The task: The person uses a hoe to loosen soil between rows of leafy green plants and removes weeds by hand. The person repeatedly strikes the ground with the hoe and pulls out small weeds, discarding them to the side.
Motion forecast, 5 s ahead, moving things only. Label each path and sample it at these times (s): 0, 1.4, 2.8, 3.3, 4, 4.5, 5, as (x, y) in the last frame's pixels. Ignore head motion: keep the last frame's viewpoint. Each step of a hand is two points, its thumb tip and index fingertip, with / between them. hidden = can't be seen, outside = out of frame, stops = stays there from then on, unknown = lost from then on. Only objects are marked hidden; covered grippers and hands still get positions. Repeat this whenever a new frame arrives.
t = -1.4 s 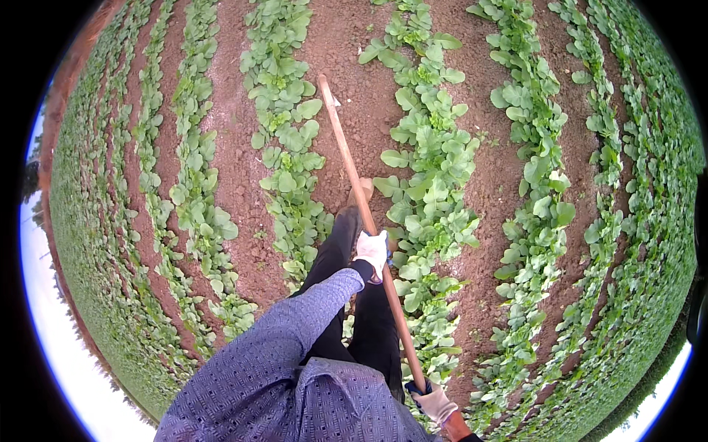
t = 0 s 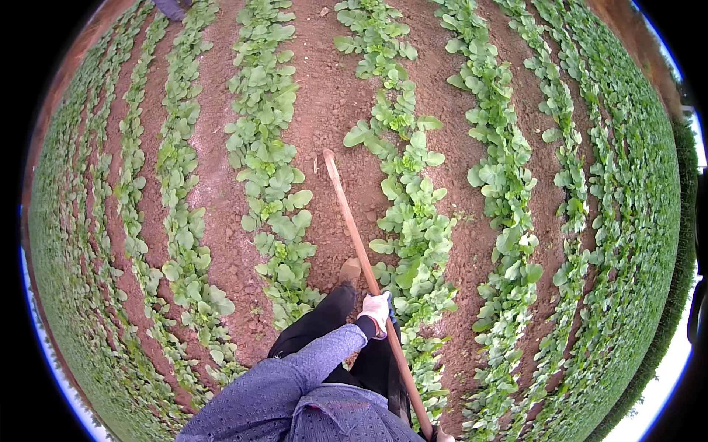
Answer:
wooden-handled hoe: (364, 262) (368, 152) (350, 116) (326, 9) (347, 60) (371, 62) outside
left hand: (389, 289)/(386, 295) (393, 190)/(391, 194) (374, 151)/(374, 159) (339, 23)/(337, 29) (371, 74)/(367, 80) (392, 85)/(398, 91) (353, 7)/(350, 12)
right hand: (422, 434)/(428, 429) (426, 336)/(434, 337) (431, 285)/(431, 291) (337, 67)/(345, 75) (428, 209)/(438, 209) (417, 196)/(429, 202) (386, 47)/(399, 56)

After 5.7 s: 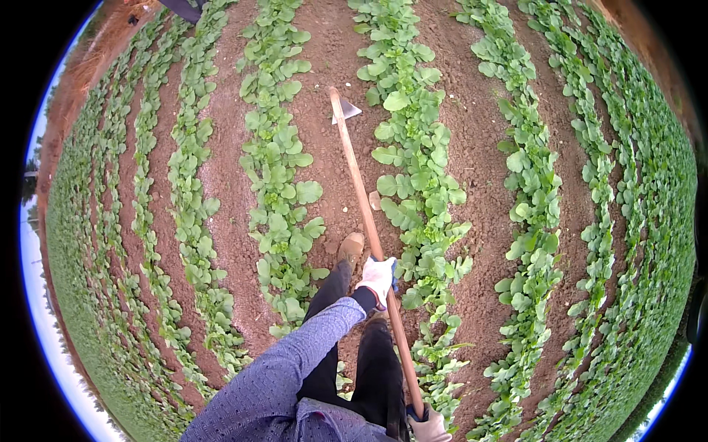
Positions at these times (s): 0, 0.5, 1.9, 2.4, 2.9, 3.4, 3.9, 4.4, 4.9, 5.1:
wooden-handled hoe: (368, 219) (341, 171) (339, 213) (371, 275) (374, 263) (373, 262) (366, 264) (361, 263) (373, 267) (361, 265)
left hand: (393, 254)/(386, 260) (348, 189)/(340, 194) (366, 236)/(362, 241) (393, 306)/(394, 312) (394, 294)/(399, 295) (394, 293)/(393, 296) (392, 296)/(397, 298) (388, 310)/(392, 304) (392, 305)/(397, 300) (384, 296)/(388, 297)
right hand: (405, 411)/(414, 403) (341, 340)/(345, 341) (397, 391)/(404, 385) outside (406, 247)/(406, 252) (395, 256)/(396, 261) (395, 256)/(396, 261) (395, 246)/(395, 249) (409, 243)/(410, 246) (389, 244)/(388, 249)

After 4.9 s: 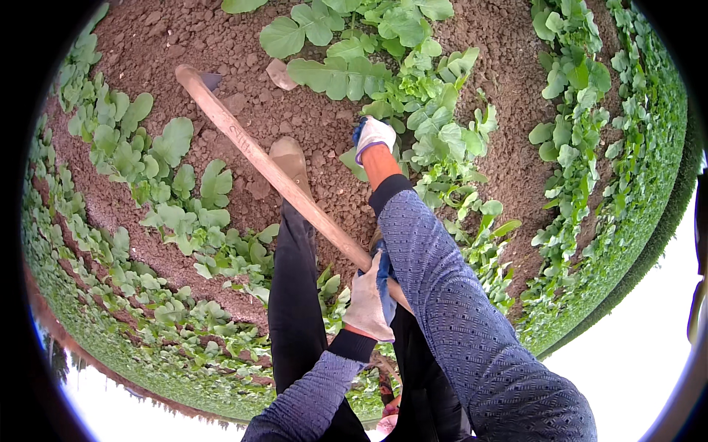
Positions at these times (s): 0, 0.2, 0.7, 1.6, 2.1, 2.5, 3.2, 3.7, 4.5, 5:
wooden-handled hoe: (313, 214) (291, 228) (301, 230) (312, 240) (320, 239) (307, 242) (291, 227) (223, 180) hidden hidden
left hand: (386, 270)/(389, 250) (362, 261)/(369, 254) (365, 246)/(371, 256) (352, 260)/(355, 269) (356, 259)/(360, 267) (353, 260)/(355, 266) (357, 255)/(361, 258) (286, 194)/(292, 212) unknown
right hand: (355, 117)/(359, 121) (322, 140)/(325, 148) (437, 306)/(437, 304) (455, 185)/(459, 187) (463, 194)/(465, 195) (463, 190)/(471, 195) (470, 279)/(468, 269) (491, 387)/(491, 377) outside unknown

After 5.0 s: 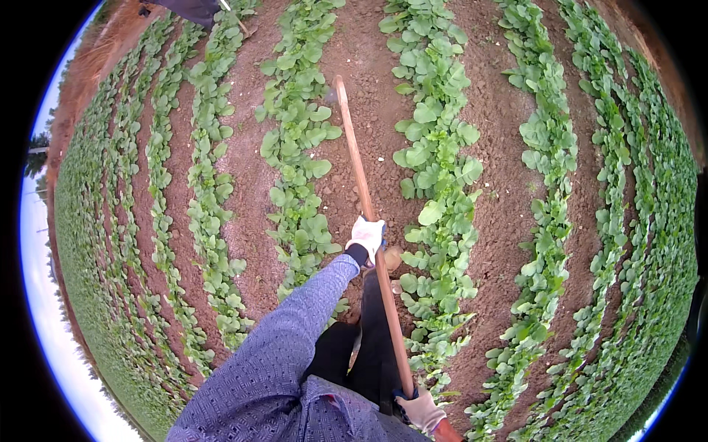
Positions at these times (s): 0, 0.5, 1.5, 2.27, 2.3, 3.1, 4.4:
wooden-handled hoe: (366, 201) (404, 222) (373, 60) (382, 134) (383, 120) (387, 73) outside
left hand: (391, 227)/(382, 229) (418, 261)/(419, 264) (372, 75)/(367, 83) (409, 170)/(404, 177) (407, 152)/(402, 160) (414, 127)/(411, 125) outside
right hand: (400, 400)/(407, 396) (425, 429)/(432, 425) (351, 182)/(359, 191) (412, 343)/(428, 345) (411, 327)/(427, 328) (414, 183)/(437, 198) (374, 0)/(380, 8)

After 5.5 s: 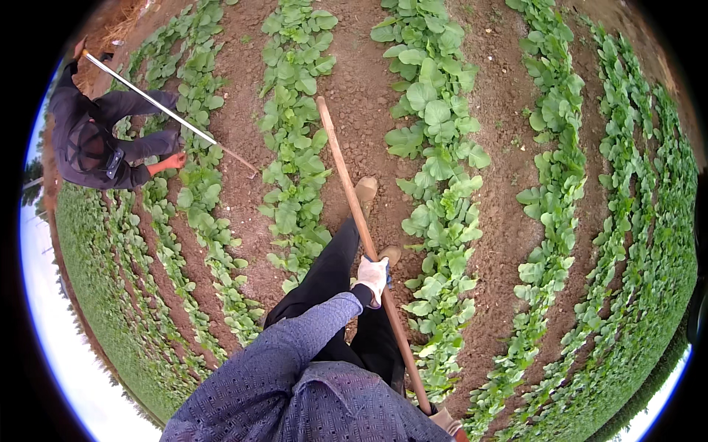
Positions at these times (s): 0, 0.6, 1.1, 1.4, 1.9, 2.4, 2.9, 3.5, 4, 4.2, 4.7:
wooden-handled hoe: (363, 228) (379, 192) (377, 192) (355, 71) (360, 117) (363, 16) (360, 27) outside (363, 44) (365, 43) (359, 35)
left hand: (386, 262)/(387, 261) (406, 231)/(403, 238) (402, 219)/(400, 227) (371, 86)/(367, 95) (381, 159)/(384, 166) (384, 45)/(380, 53) (375, 53)/(373, 61) (374, 11)/(372, 15) (385, 67)/(383, 70) (378, 57)/(386, 60) (388, 42)/(392, 45)
right hand: (413, 412)/(417, 407) (411, 395)/(423, 391) (406, 397)/(417, 393) (373, 247)/(387, 245) (387, 336)/(401, 330) (395, 176)/(413, 181) (414, 153)/(431, 160) (405, 116)/(423, 126) (377, 185)/(409, 215) (395, 123)/(419, 152) (398, 10)/(394, 11)

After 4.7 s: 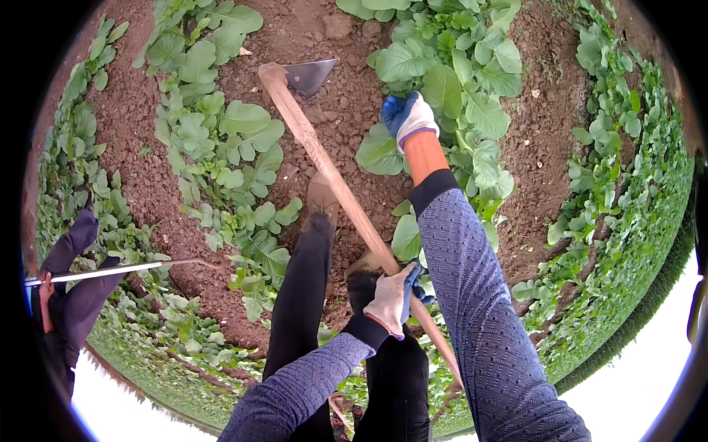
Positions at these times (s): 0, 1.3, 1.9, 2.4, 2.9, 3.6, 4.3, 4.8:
small green weed: hidden (383, 90) (383, 90) (361, 103) (357, 127) stops
left hand: (416, 263)/(422, 270) (418, 289)/(422, 272) (416, 269)/(421, 275) (418, 270)/(423, 274) (418, 272)/(423, 274) (407, 269)/(413, 270) (400, 267)/(404, 274) (396, 265)/(399, 271)
right hand: (415, 93)/(407, 95) (437, 91)/(437, 86) (407, 85)/(415, 87) (366, 113)/(373, 106) (412, 103)/(425, 103) (360, 178)/(374, 175) (425, 244)/(434, 235) (460, 425)/(465, 418)

